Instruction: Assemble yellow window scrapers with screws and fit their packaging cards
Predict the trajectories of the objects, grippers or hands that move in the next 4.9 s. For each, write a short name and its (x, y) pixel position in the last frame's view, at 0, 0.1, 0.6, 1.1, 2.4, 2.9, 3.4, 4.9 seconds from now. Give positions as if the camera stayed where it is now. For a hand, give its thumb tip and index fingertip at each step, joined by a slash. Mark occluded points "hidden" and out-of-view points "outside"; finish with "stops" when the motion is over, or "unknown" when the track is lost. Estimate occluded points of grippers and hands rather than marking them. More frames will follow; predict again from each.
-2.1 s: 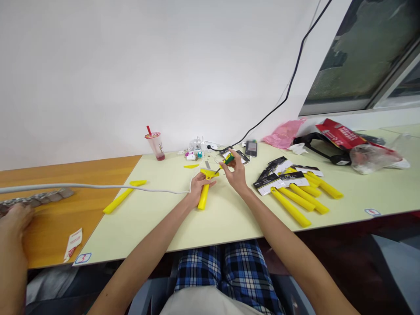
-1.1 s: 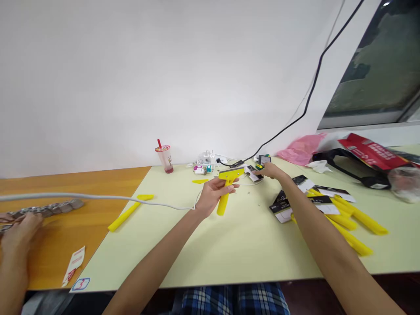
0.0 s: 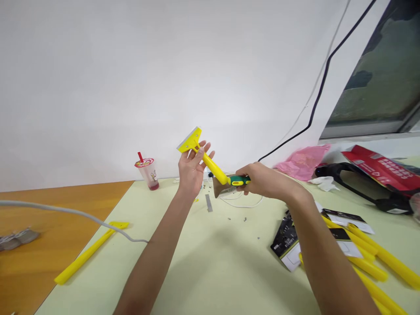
yellow window scraper: (204, 157) (211, 160) (223, 171) (240, 168) (231, 148) (234, 163) (232, 160) (228, 184)
green and yellow screwdriver: (239, 181) (238, 180) (249, 176) (261, 171) (254, 192) (255, 191) (254, 190) hidden
black and white packaging card: (222, 186) (217, 186) (237, 192) (242, 185) hidden hidden hidden (178, 212)
left hand: (205, 147)/(199, 143) (212, 151)/(207, 148) (229, 163)/(225, 165) (245, 156)/(240, 162) (234, 155)/(240, 144) (237, 170)/(246, 159) (239, 169)/(239, 157) (238, 170)/(235, 166)
right hand: (247, 189)/(241, 190) (243, 188)/(241, 190) (253, 184)/(252, 184) (262, 178)/(261, 178) (258, 196)/(250, 189) stops

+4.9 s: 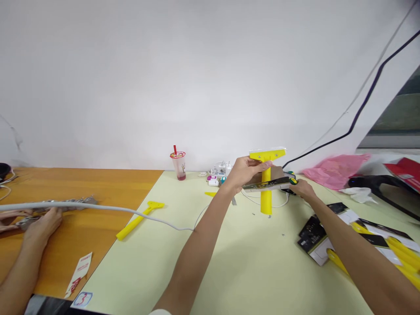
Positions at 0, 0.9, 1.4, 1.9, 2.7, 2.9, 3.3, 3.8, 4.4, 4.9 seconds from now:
yellow window scraper: (266, 178) (274, 187) (272, 179) (260, 173) (258, 180) (257, 177) (262, 178) (266, 174) (264, 178) (289, 211)
green and yellow screwdriver: hidden (296, 179) (297, 185) (289, 191) (273, 203) (280, 202) (284, 201) (292, 199) (289, 202) (321, 251)
black and white packaging card: (269, 179) (263, 177) (265, 174) (253, 160) (258, 157) (251, 153) (240, 166) (257, 151) (252, 162) (279, 184)
left hand: (281, 165)/(273, 163) (238, 162)/(257, 168) (270, 173)/(246, 155) (255, 158)/(242, 150) (255, 145)/(254, 145) (244, 146)/(248, 145) (248, 160)/(252, 150) (222, 146)/(234, 146) (226, 155)/(224, 154) (298, 194)/(280, 189)

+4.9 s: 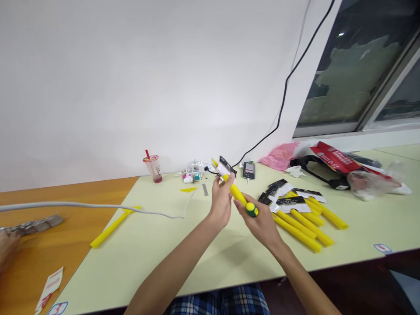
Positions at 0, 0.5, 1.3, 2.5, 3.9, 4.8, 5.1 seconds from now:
yellow window scraper: (233, 187) (227, 218) (247, 212) (236, 200) (263, 217) (273, 229) (273, 229)
green and yellow screwdriver: (252, 210) (246, 250) (269, 248) (258, 225) (263, 229) (235, 187) (229, 194)
black and white packaging card: (225, 169) (207, 191) (230, 188) (223, 184) (254, 206) (260, 204) (260, 204)
left hand: (236, 174)/(228, 173) (228, 194)/(221, 174) (252, 200)/(243, 186) (223, 180)/(231, 183) (253, 204)/(246, 201) (227, 208)/(228, 208) (214, 204)/(215, 204)
right hand: (234, 200)/(236, 205) (231, 236)/(228, 221) (246, 232)/(247, 224) (253, 225)/(248, 208) (259, 228)/(262, 224) (227, 180)/(227, 181) (224, 192)/(222, 190)

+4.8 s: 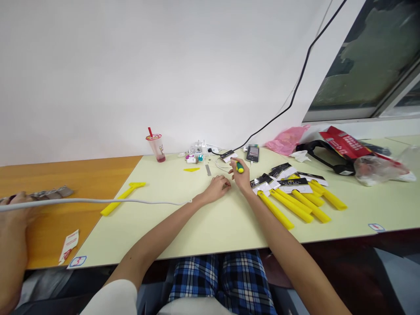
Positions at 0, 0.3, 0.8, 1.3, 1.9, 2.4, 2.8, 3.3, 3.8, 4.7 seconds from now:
green and yellow screwdriver: (240, 167) (232, 174) (227, 177) (229, 177) (246, 168) (255, 167) (251, 168) (246, 170) (240, 172) (244, 172)
yellow window scraper: (122, 198) (122, 198) (128, 191) (170, 179) (236, 161) (251, 158) (247, 159) (240, 161) (232, 163) (232, 165)
metal scraper blade: (208, 170) (208, 170) (208, 170) (208, 170) (208, 170) (208, 170) (208, 170) (208, 170) (208, 170) (199, 171)
left hand: (229, 187)/(230, 187) (217, 183)/(218, 183) (146, 184)/(143, 181) unknown
right hand: (232, 159)/(232, 162) (227, 171)/(226, 170) (223, 178)/(221, 175) (224, 175)/(223, 174) (236, 161)/(237, 161) (248, 157)/(249, 161) (245, 160)/(246, 162) (237, 163)/(240, 165) (231, 166)/(234, 167) (234, 162)/(232, 166)

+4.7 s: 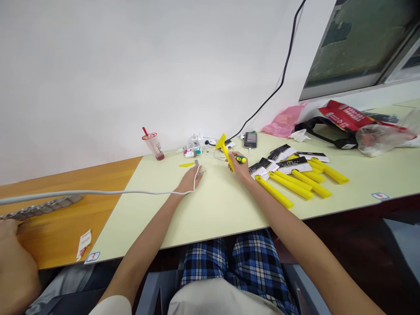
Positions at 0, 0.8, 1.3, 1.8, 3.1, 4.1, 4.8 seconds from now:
green and yellow screwdriver: (240, 159) (241, 158) (243, 158) (242, 159) (229, 165) (227, 166) (234, 161)
yellow window scraper: (226, 153) (228, 154) (229, 154) (228, 154) (216, 157) (216, 159) (225, 167)
small yellow clamp plate: (186, 164) (186, 164) (185, 161) (184, 159) (187, 141) (203, 149) (214, 149)
left hand: (202, 174)/(203, 168) (205, 171)/(204, 171) (196, 164)/(194, 162) (189, 163)/(184, 161) (199, 136)/(197, 139) (217, 143)/(215, 145) (220, 147)/(219, 150)
right hand: (228, 150)/(228, 155) (229, 149)/(230, 156) (228, 150)/(231, 157) (227, 151)/(230, 157) (216, 164)/(220, 160) (214, 163)/(217, 160) (219, 154)/(223, 158)

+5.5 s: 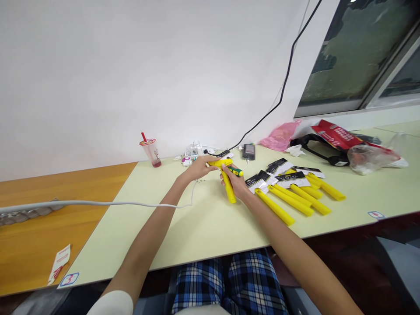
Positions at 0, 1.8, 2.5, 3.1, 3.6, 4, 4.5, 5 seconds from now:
metal scraper blade: hidden (185, 176) (204, 163) (212, 160) (212, 162) (215, 164) stops
left hand: (222, 167)/(224, 162) (189, 179)/(184, 175) (212, 158)/(207, 160) (214, 160)/(210, 162) (215, 161)/(210, 163) (219, 165)/(217, 166) (215, 166)/(213, 169) (215, 166)/(216, 167)
right hand: (221, 165)/(224, 168) (221, 166)/(227, 169) (218, 170)/(222, 170) stops

